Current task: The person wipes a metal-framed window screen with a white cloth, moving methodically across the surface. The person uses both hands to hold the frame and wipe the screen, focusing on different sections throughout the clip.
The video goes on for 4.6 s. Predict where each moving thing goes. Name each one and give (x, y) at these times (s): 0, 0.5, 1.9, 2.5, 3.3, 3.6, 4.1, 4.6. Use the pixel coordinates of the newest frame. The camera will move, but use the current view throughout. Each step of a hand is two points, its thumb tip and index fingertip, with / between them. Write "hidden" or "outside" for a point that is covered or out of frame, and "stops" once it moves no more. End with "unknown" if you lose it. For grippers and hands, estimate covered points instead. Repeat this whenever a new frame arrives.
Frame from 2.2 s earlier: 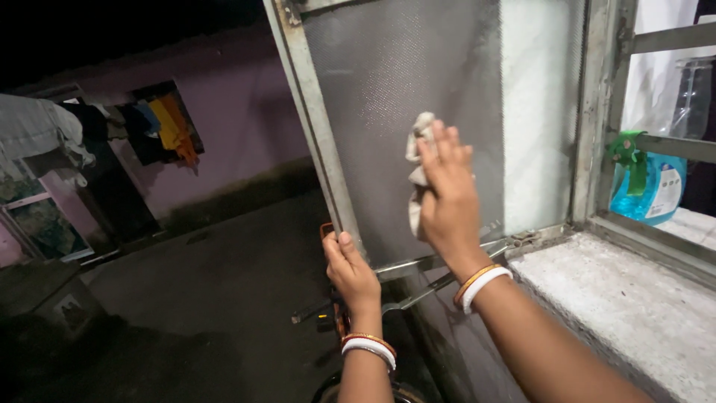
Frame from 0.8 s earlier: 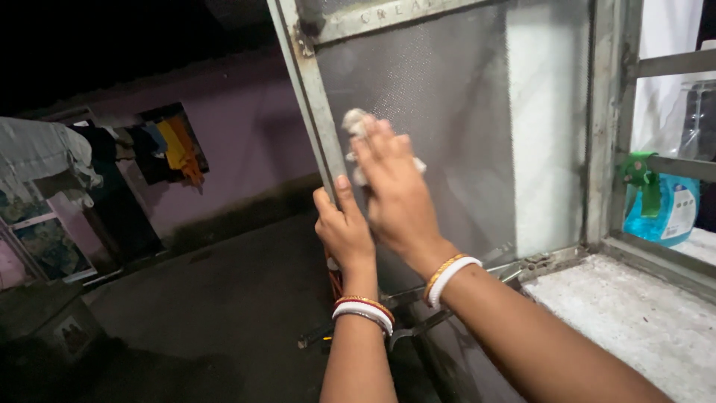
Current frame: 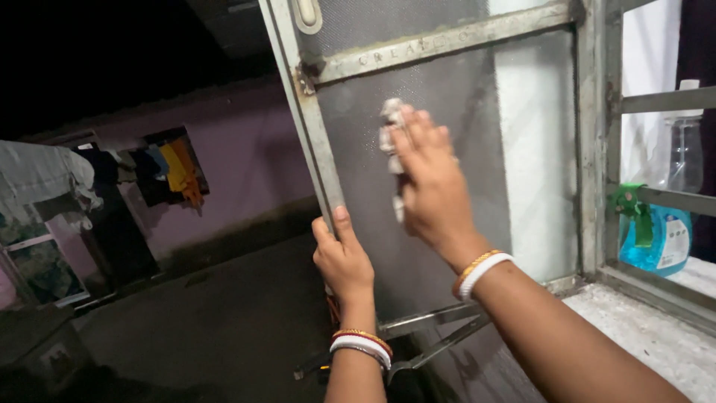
white cloth: (396, 150) (366, 142) (428, 149) (435, 169) (397, 193) (431, 203) (393, 222) (386, 230)
right hand: (412, 171)/(392, 123) (386, 173)/(363, 125) (446, 165)/(426, 111) (446, 184)/(433, 135) (411, 225)/(394, 180) (448, 220)/(429, 172) (411, 243)/(391, 206) (400, 257)/(380, 224)

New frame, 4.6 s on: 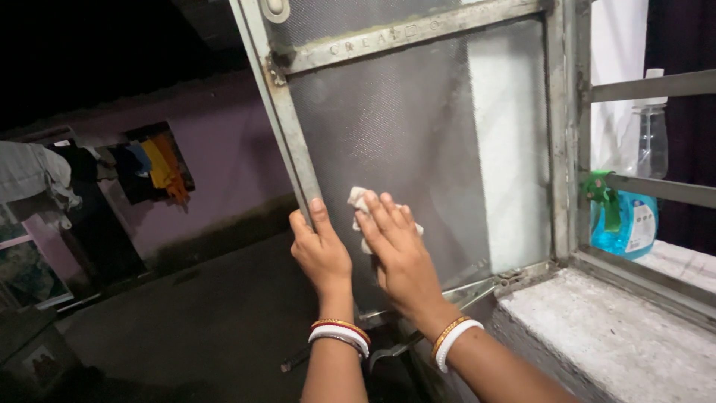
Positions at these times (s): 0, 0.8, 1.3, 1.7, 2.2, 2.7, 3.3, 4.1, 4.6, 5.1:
white cloth: (366, 217) (398, 231) (364, 244) (390, 241) (433, 228) (445, 216) (440, 200) (393, 174) (434, 154) (475, 132)
left hand: (315, 201)/(319, 210) (315, 202)/(322, 211) (313, 202)/(318, 211) (313, 202)/(318, 212) (314, 202)/(320, 215) (315, 202)/(322, 216) (313, 204)/(321, 219) (314, 202)/(318, 216) (316, 201)/(321, 217) (412, 189)/(390, 155)
right hand: (381, 244)/(359, 211) (416, 244)/(395, 205) (385, 272)/(358, 234) (404, 262)/(385, 223) (451, 244)/(435, 198) (462, 234)/(444, 184) (458, 219)/(443, 165) (406, 204)/(386, 177) (452, 186)/(431, 152) (488, 168)/(473, 128)

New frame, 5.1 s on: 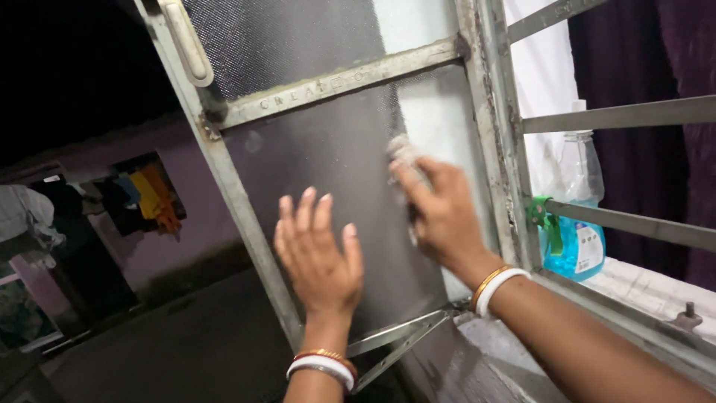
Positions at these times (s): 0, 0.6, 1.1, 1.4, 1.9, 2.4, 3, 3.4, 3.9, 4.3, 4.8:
white cloth: (402, 170) (380, 173) (406, 143) (346, 157) (329, 139) (359, 116) (410, 107) (402, 132) (373, 175) (420, 156) (431, 151)
left hand: (347, 228)/(322, 198) (374, 228)/(347, 190) (375, 229)/(346, 192) (374, 229)/(346, 194) (376, 230)/(345, 192) (373, 230)/(344, 192) stops
right hand: (418, 202)/(398, 167) (394, 216)/(379, 177) (428, 189)/(406, 140) (377, 202)/(349, 163) (355, 189)/(334, 150) (381, 167)/(354, 116) (428, 154)/(406, 98) (424, 178)/(398, 132) (400, 216)/(371, 179) (437, 193)/(415, 152) (448, 188)/(424, 147)

